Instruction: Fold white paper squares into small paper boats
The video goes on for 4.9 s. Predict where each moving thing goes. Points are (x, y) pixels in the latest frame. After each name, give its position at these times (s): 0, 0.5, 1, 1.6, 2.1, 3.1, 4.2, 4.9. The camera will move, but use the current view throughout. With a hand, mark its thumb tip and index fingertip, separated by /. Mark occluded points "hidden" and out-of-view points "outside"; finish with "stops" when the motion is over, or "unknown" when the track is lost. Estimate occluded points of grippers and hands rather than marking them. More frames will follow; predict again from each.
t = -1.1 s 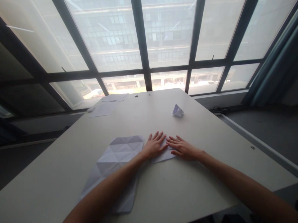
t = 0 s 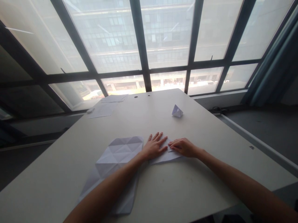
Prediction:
right hand: (172, 148)/(168, 150) (171, 149)/(165, 142) (173, 147)/(167, 145) stops

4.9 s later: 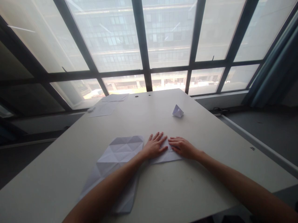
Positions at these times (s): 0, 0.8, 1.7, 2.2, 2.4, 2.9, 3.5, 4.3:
left hand: (168, 148)/(168, 137) (168, 147)/(166, 136) (162, 140)/(165, 130) (168, 147)/(172, 140) (167, 147)/(173, 140) (170, 148)/(174, 148) (170, 150)/(173, 142) (168, 148)/(159, 135)
right hand: (173, 148)/(167, 145) (172, 148)/(166, 142) (173, 145)/(168, 138) (173, 146)/(169, 138) unknown

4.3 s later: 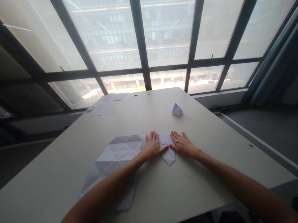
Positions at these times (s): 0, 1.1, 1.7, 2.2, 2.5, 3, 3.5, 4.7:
small folded white paper: (167, 147) (165, 143) (167, 139) stops
left hand: (168, 147)/(158, 134) (166, 142)/(166, 144) (167, 145)/(171, 138) (167, 144)/(172, 138) (166, 140)/(171, 138) (166, 139)/(172, 138) (167, 141)/(172, 139) (171, 153)/(174, 138)

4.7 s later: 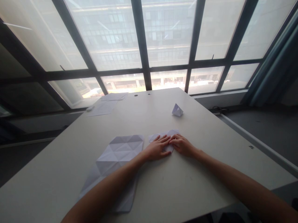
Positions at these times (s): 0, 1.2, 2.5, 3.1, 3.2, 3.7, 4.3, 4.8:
left hand: (171, 154)/(174, 139) (168, 147)/(172, 139) (170, 148)/(176, 144) (170, 148)/(176, 147) (169, 148)/(176, 147) (167, 147)/(169, 132) (168, 147)/(172, 137) (170, 149)/(169, 137)
right hand: (173, 145)/(169, 145) (172, 146)/(169, 145) (177, 139)/(173, 131) (177, 140)/(172, 131) (177, 139)/(171, 131) (177, 139)/(171, 136) (171, 146)/(167, 138) (171, 144)/(170, 134)

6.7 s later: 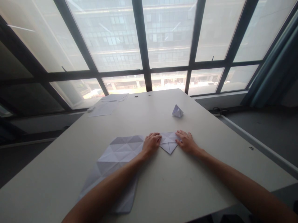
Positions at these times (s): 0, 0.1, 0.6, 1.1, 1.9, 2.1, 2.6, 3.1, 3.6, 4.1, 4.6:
small folded white paper: (169, 141) (169, 141) (169, 141) (169, 142) (170, 139) (171, 135) (170, 132) (169, 133) stops
left hand: (161, 139)/(162, 137) (160, 139)/(161, 135) (163, 142)/(160, 133) (160, 140)/(160, 135) (159, 132)/(157, 129) (160, 131)/(157, 127) (159, 132)/(157, 126) (158, 132)/(157, 131) (153, 137)/(160, 135) (168, 146)/(169, 137) (170, 148)/(170, 136)
right hand: (177, 140)/(175, 133) (177, 140)/(175, 133) (177, 140)/(175, 133) (177, 140)/(175, 133) (182, 131)/(185, 122) (184, 129)/(188, 121) (184, 128)/(186, 123) (182, 130)/(181, 128) (181, 133)/(177, 134) (178, 141)/(172, 137) (169, 146)/(167, 135)

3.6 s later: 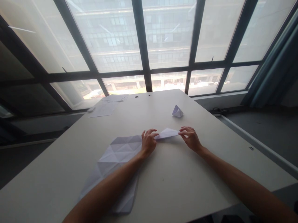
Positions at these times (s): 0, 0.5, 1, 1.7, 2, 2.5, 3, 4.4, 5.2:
left hand: (153, 138)/(160, 136) (168, 146)/(169, 137) (170, 149)/(170, 136) (166, 145)/(161, 135) (165, 144)/(160, 134) (168, 146)/(167, 136) (169, 147)/(170, 137) (171, 149)/(171, 137) (171, 149)/(170, 137)
right hand: (181, 134)/(178, 135) (178, 141)/(172, 137) (170, 146)/(168, 136) (174, 142)/(178, 133) (175, 142)/(178, 133) (173, 143)/(174, 134) (170, 146)/(168, 137) (170, 146)/(169, 136) (170, 145)/(171, 135)

